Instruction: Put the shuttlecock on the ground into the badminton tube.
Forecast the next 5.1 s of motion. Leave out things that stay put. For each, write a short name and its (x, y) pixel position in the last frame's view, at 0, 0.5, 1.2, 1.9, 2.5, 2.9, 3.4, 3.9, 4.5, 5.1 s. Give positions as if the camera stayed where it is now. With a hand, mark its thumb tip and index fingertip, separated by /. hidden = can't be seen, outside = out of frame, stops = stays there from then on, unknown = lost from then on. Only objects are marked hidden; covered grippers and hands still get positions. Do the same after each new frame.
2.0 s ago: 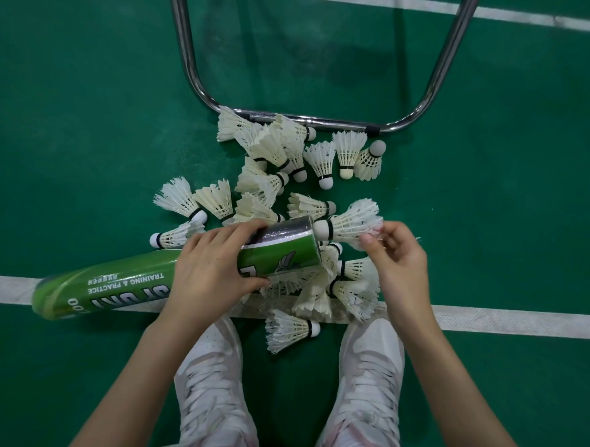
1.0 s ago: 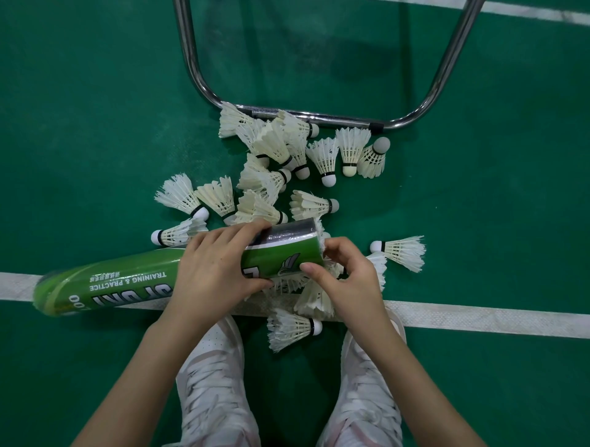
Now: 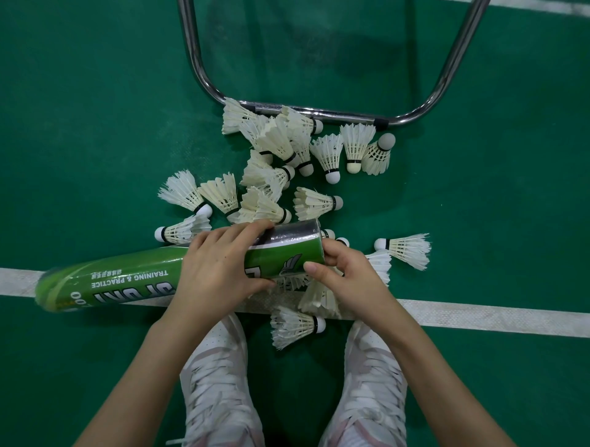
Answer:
green shuttlecock tube: (179, 268) (178, 268) (180, 269) (181, 270) (179, 268) (179, 268) (181, 268) (179, 268) (179, 268) (168, 246)
white feather shuttlecock: hidden hidden (375, 256) (335, 270) stops
white feather shuttlecock: (405, 249) (405, 249) (405, 249) (415, 232) (339, 237) (325, 237) (326, 239) (322, 236) hidden hidden
left hand: (274, 289)/(267, 225) (275, 289)/(268, 225) (275, 285)/(268, 222) (276, 289)/(268, 225) (275, 286)/(270, 222) (274, 286)/(268, 223) (275, 287)/(270, 223) (274, 286)/(266, 223) (273, 288)/(267, 223) (262, 259)/(259, 184)
right hand: (302, 264)/(292, 244) (302, 262)/(290, 246) (404, 243)/(400, 241) (416, 238)/(423, 237) (336, 246)/(349, 236) (309, 259)/(321, 243) (307, 262)/(332, 238) (304, 262)/(304, 256) (303, 265)/(297, 245) (305, 236)/(301, 223)

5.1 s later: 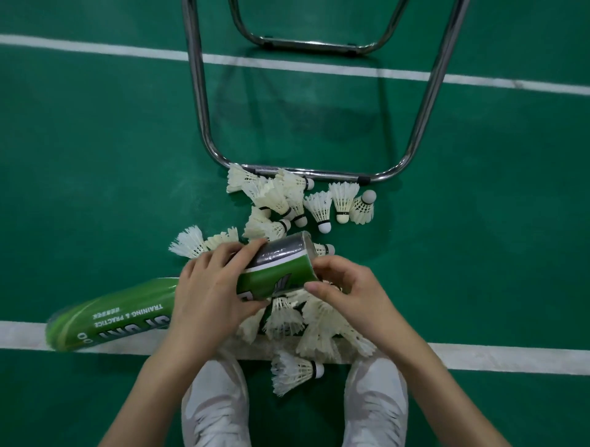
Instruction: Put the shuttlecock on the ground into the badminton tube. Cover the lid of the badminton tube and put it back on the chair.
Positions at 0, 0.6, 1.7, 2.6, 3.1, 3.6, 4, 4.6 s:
green shuttlecock tube: (183, 297) (148, 173) outside hidden hidden hidden hidden hidden
left hand: (264, 306)/(262, 240) (317, 172)/(300, 32) outside unknown
right hand: (302, 284)/(298, 273) (389, 108)/(405, 75) outside unknown

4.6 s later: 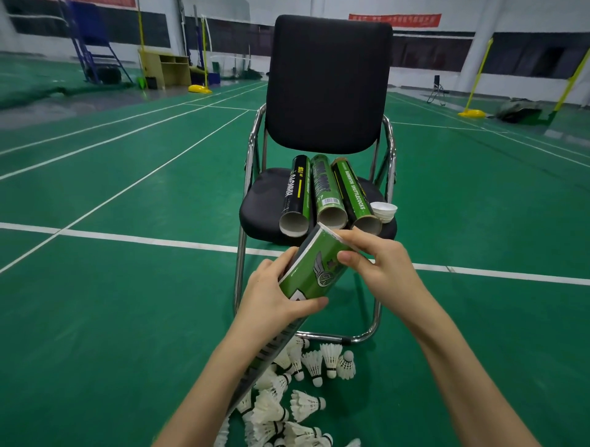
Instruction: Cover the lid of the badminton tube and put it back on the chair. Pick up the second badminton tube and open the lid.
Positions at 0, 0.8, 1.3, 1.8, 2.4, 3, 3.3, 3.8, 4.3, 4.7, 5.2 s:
green shuttlecock tube: (275, 323) (241, 279) (252, 212) (284, 183) (276, 188) (272, 192) (271, 192) (296, 211) stops
black and green shuttlecock tube: (297, 194) (297, 194) (297, 194) (297, 194) (297, 194) (297, 194) (295, 195) (309, 190) (338, 140) (226, 198) (238, 316)
white plastic tube lid: (336, 237) (329, 215) (329, 197) (310, 203) (278, 209) (267, 222) (267, 222) (296, 226) stops
left hand: (327, 300)/(301, 243) (305, 279)/(291, 211) (287, 241)/(288, 165) (306, 211)/(303, 161) (276, 215)/(284, 178) (257, 219)/(272, 200) (269, 229)/(271, 197) (319, 226)/(309, 176) (360, 185)/(364, 109) (387, 233)/(392, 142) (336, 337)/(339, 271)
right hand: (336, 251)/(322, 229) (326, 224)/(328, 196) (325, 200)/(304, 182) (304, 203)/(307, 164) (275, 207)/(274, 183) (298, 218)/(294, 197) (294, 214)/(293, 199) (327, 193)/(323, 181) (389, 145)/(385, 122) (380, 186)/(353, 177) (337, 290)/(318, 286)

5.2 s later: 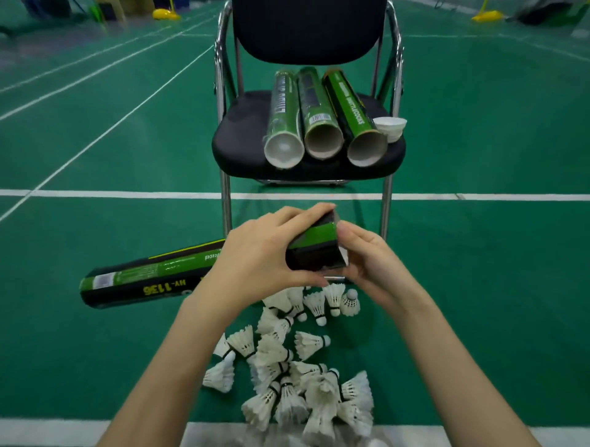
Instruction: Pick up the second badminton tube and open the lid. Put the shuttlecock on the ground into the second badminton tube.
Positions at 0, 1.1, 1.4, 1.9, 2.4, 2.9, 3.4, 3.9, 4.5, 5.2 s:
black and green shuttlecock tube: (214, 267) (238, 334) (237, 338) (235, 350) (234, 362) (234, 367) (234, 367) (230, 365) stops
white feather shuttlecock: (316, 306) (316, 306) (319, 315) (322, 309) (318, 331) (305, 344) hidden hidden hidden hidden
white feather shuttlecock: (311, 344) (311, 344) (311, 344) (311, 344) (311, 344) (311, 344) (311, 344) (311, 344) (314, 342) (328, 343)
left hand: (334, 283)/(335, 200) (294, 340)/(289, 294) (295, 345)/(291, 298) (297, 350)/(289, 304) (303, 365)/(296, 317) (302, 368)/(299, 323) (303, 371)/(301, 327) (298, 370)/(292, 322) (293, 372)/(289, 322) (294, 372)/(289, 323)
right hand: (334, 225)/(310, 223) (316, 306)/(317, 282) (322, 313)/(322, 302) (326, 311)/(330, 310) (323, 334)/(325, 334) (292, 363)/(294, 350) (294, 365)/(288, 360) (315, 345)/(310, 341) (322, 350)/(319, 332) (328, 335)/(330, 328)

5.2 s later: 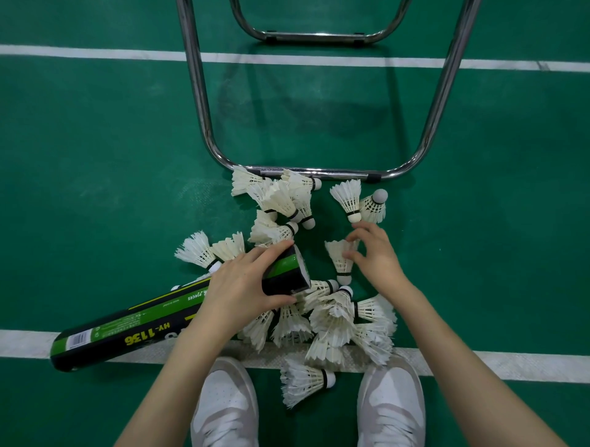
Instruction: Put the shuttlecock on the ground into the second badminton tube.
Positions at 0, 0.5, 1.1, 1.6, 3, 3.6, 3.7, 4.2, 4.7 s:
black and green shuttlecock tube: (181, 311) (180, 310) (184, 312) (187, 313) (191, 317) (192, 318) (192, 318) (190, 318) (199, 316)
white feather shuttlecock: (342, 259) (333, 241) (308, 267) hidden hidden hidden hidden hidden hidden
white feather shuttlecock: (374, 311) (374, 311) (374, 311) (374, 311) (373, 309) (367, 278) (349, 283) (317, 287) hidden
left hand: (298, 298)/(292, 234) (299, 293)/(291, 232) (301, 295)/(299, 240) (304, 301)/(301, 247) (306, 315)/(303, 253) (306, 317)/(305, 254) (306, 319)/(305, 257) (302, 313)/(304, 260) (296, 322)/(305, 259)
right hand: (343, 250)/(346, 240) (347, 234)/(349, 235) (293, 283)/(303, 273) (297, 288)/(293, 273) (381, 302)/(377, 315) (380, 275)/(372, 280) (359, 278)/(353, 283) (289, 309)/(298, 293) (301, 305)/(306, 291)

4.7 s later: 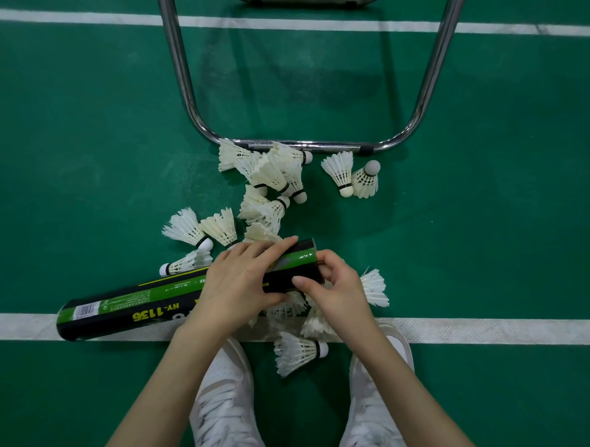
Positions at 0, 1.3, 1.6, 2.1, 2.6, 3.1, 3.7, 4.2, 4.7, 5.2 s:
white feather shuttlecock: (327, 290) (327, 290) (327, 290) (327, 290) (327, 290) (327, 290) (327, 290) (344, 267) (376, 236) (387, 242)
white feather shuttlecock: (373, 288) (371, 281) (371, 247) (324, 256) (319, 258) hidden hidden hidden hidden hidden
white feather shuttlecock: (337, 268) (337, 268) (337, 268) (337, 268) (337, 268) (337, 268) (337, 268) (347, 283) (352, 238) (352, 238)
right hand: (292, 277)/(297, 263) (372, 277)/(376, 277) (378, 250)/(380, 250) (311, 268)/(315, 259) (297, 278)/(308, 258) (299, 278)/(307, 262) (337, 282)/(331, 271) (359, 271)/(347, 259) (357, 262)/(360, 259) (384, 254)/(392, 259)

